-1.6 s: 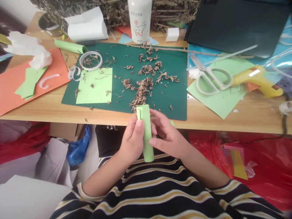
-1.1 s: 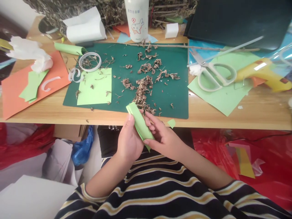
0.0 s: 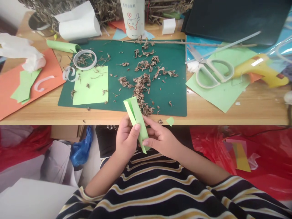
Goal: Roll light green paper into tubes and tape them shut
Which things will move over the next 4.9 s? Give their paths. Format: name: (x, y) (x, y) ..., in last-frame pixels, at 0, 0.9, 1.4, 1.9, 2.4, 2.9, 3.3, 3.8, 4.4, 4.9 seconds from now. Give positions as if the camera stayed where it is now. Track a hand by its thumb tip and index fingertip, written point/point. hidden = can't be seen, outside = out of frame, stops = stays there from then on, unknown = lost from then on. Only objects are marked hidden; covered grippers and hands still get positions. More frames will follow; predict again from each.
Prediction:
rolled light green paper tube: (138, 123) (136, 121) (138, 123) (145, 131) (149, 133) (151, 133) (149, 133) (149, 133) (148, 134) (144, 132)
left hand: (136, 125)/(137, 115) (136, 129)/(137, 116) (138, 127)/(137, 116) (144, 134)/(146, 119) (149, 137)/(149, 119) (151, 133)/(151, 119) (147, 134)/(150, 119) (150, 131)/(150, 121) (150, 131)/(149, 123) (148, 133)/(146, 127)
right hand: (142, 144)/(137, 115) (143, 132)/(137, 115) (143, 132)/(138, 117) (145, 126)/(143, 122) (147, 124)/(148, 117) (153, 123)/(149, 117) (150, 126)/(148, 117) (151, 125)/(147, 117) (152, 128)/(147, 120) (159, 120)/(159, 111)

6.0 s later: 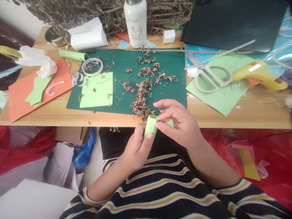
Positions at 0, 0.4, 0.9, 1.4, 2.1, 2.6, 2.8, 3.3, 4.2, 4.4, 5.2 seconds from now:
rolled light green paper tube: (149, 132) (148, 131) (145, 111) (131, 124) (141, 165) (142, 173) (141, 175) (141, 176) (143, 173) (143, 173) (145, 172)
left hand: (149, 135)/(151, 132) (151, 134)/(150, 128) (128, 128)/(119, 119) (107, 125)/(107, 124) (139, 139)/(140, 140) (141, 152)/(137, 152) (140, 154)/(137, 155) (140, 152)/(135, 157) (143, 151)/(131, 156) (141, 151)/(130, 156) (143, 143)/(136, 152)
right hand: (156, 123)/(159, 122) (155, 122)/(156, 126) (171, 100)/(173, 105) (155, 131)/(159, 132) (140, 134)/(134, 129) (138, 144)/(141, 140) (136, 146)/(139, 141) (138, 148)/(140, 143) (137, 145)/(145, 142) (134, 144)/(144, 142) (146, 144)/(145, 140)

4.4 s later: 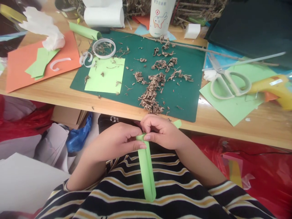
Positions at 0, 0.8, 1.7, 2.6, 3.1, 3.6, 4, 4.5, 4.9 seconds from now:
rolled light green paper tube: (146, 167) (148, 166) (148, 170) (152, 167) (153, 159) (153, 159) (157, 159) (158, 141) (166, 133)
left hand: (146, 145)/(133, 147) (150, 137)/(140, 145) (152, 144)/(141, 150) (154, 155)/(149, 145) (152, 143)/(147, 126) (144, 141)/(145, 130) (146, 144)/(147, 131) (152, 143)/(150, 127) (157, 139)/(165, 130)
right hand: (141, 137)/(150, 136) (152, 139)/(152, 134) (151, 141)/(155, 140) (155, 139)/(160, 137) (155, 134)/(152, 125) (150, 134)/(147, 130) (150, 138)/(148, 133) (155, 132)/(156, 134) (170, 130)/(166, 128)

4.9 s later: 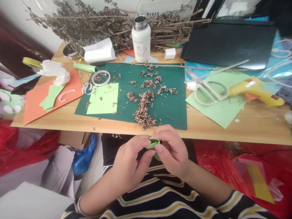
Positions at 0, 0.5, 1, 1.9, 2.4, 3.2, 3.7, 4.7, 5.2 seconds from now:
rolled light green paper tube: (153, 147) (157, 143) (155, 140) (145, 128) (143, 132) (140, 134) (142, 132) (140, 133) (140, 130)
left hand: (148, 152)/(152, 145) (151, 146)/(155, 144) (146, 143)/(150, 144) (125, 122)/(127, 124) (135, 136)/(136, 125) (132, 138)/(134, 130) (132, 134)/(133, 129) (135, 139)/(130, 124) (134, 137)/(129, 120)
right hand: (157, 143)/(151, 143) (159, 143)/(154, 139) (156, 145)/(157, 128) (153, 139)/(150, 125) (157, 135)/(149, 129) (155, 138)/(150, 131) (150, 130)/(147, 130) (146, 132)/(145, 131) (136, 131)/(134, 135)

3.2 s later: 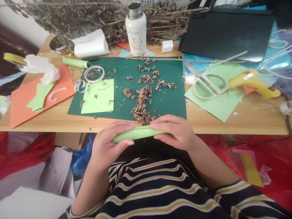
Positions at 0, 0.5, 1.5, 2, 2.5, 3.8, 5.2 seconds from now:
rolled light green paper tube: (140, 133) (142, 131) (139, 131) (139, 128) (138, 130) (134, 141) (137, 137)
left hand: (131, 137)/(133, 128) (130, 133)/(131, 127) (134, 138)/(128, 123) (133, 136)/(127, 119) (134, 137)/(125, 118) (136, 146)/(130, 137) (130, 145)/(125, 152)
right hand: (155, 135)/(150, 129) (149, 127)/(147, 128) (145, 130)/(144, 129) (135, 130)/(133, 134) (134, 132)/(128, 132) (138, 140)/(136, 137) (163, 120)/(159, 126)

